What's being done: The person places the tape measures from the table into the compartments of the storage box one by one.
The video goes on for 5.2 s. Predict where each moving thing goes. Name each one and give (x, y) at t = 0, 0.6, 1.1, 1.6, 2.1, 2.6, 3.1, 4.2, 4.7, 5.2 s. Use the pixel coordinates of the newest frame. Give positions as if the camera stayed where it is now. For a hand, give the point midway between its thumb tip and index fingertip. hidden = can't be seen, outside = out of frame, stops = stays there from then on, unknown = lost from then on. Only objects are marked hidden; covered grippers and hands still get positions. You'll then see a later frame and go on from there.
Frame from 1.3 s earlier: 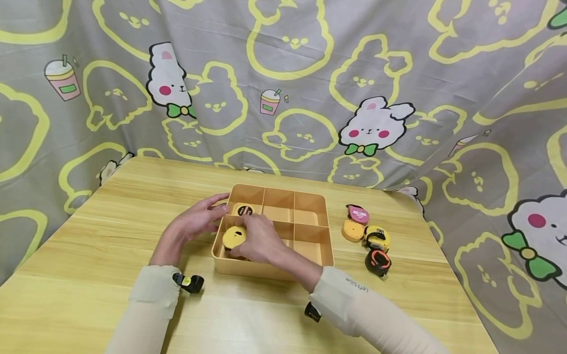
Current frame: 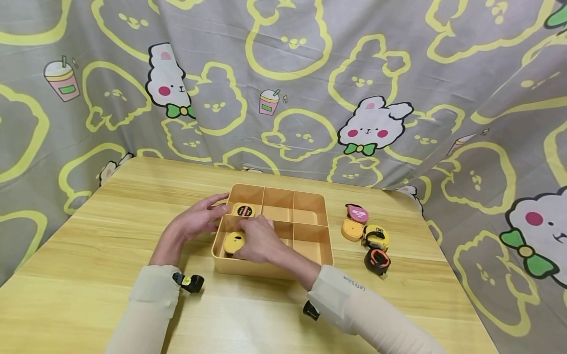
right hand: (232, 247) (233, 241) (233, 230) (247, 213) (271, 200) (303, 192) (327, 198) (350, 223) (351, 227) (349, 230)

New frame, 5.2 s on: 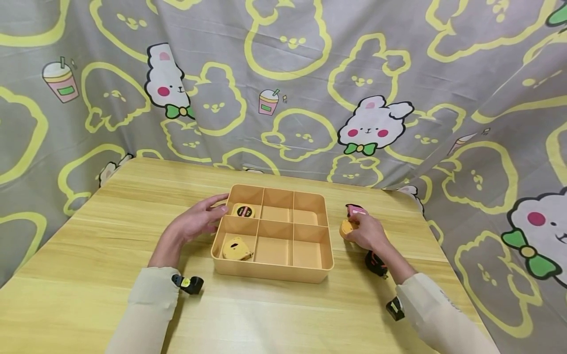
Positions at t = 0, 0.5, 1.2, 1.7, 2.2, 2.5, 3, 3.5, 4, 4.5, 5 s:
orange tape measure: (348, 228) (341, 227) (340, 227) (340, 226) (342, 224) (342, 219) (338, 210) (335, 206) (319, 201) (301, 197) (284, 198)
right hand: (349, 230) (341, 228) (339, 227) (339, 227) (342, 223) (342, 218) (337, 210) (334, 205) (317, 200) (297, 198) (280, 199)

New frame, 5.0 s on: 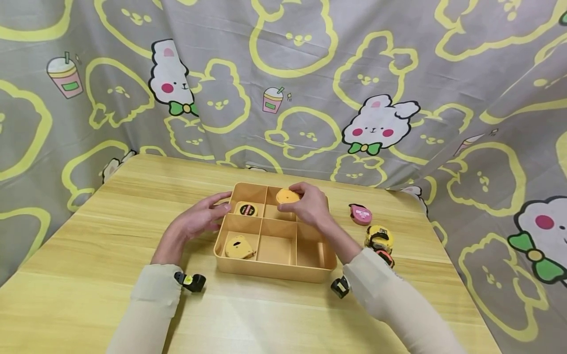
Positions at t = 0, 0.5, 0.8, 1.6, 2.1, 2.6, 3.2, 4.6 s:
orange tape measure: (288, 198) (282, 201) (280, 203) (277, 207) (276, 212) stops
right hand: (283, 198) (278, 203) (276, 205) (274, 206) (276, 207) (276, 207) (277, 207) (289, 207)

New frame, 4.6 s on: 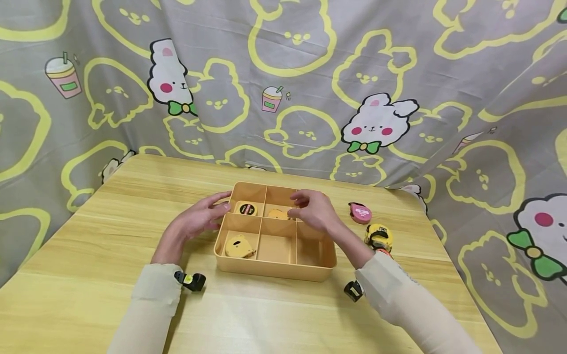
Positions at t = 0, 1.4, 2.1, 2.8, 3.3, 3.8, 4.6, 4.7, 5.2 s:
right hand: (289, 206) (342, 192) (358, 193) (364, 204) (366, 206) (365, 209) (361, 211) stops

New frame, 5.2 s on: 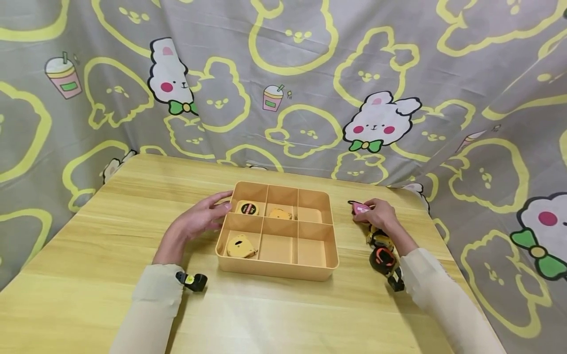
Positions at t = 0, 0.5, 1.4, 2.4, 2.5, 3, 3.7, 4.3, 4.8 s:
pink tape measure: (361, 209) (364, 205) (361, 199) (341, 199) (339, 199) (322, 205) (295, 218) (281, 235) (279, 240)
right hand: (362, 211) (366, 207) (361, 201) (340, 200) (337, 201) (319, 206) (292, 222) (278, 239) (276, 244)

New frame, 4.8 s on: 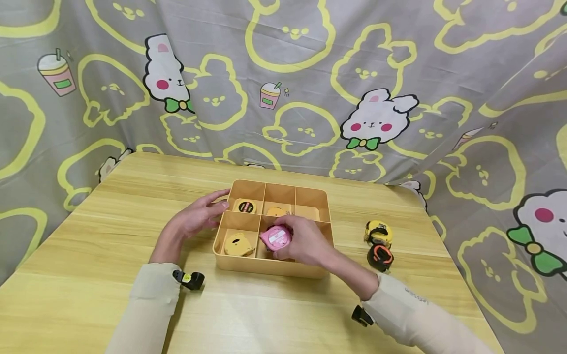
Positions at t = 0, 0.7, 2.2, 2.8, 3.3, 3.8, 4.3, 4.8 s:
right hand: (273, 242) (273, 243) (272, 243) (279, 233) (298, 225) (328, 215) (355, 222) (370, 238)

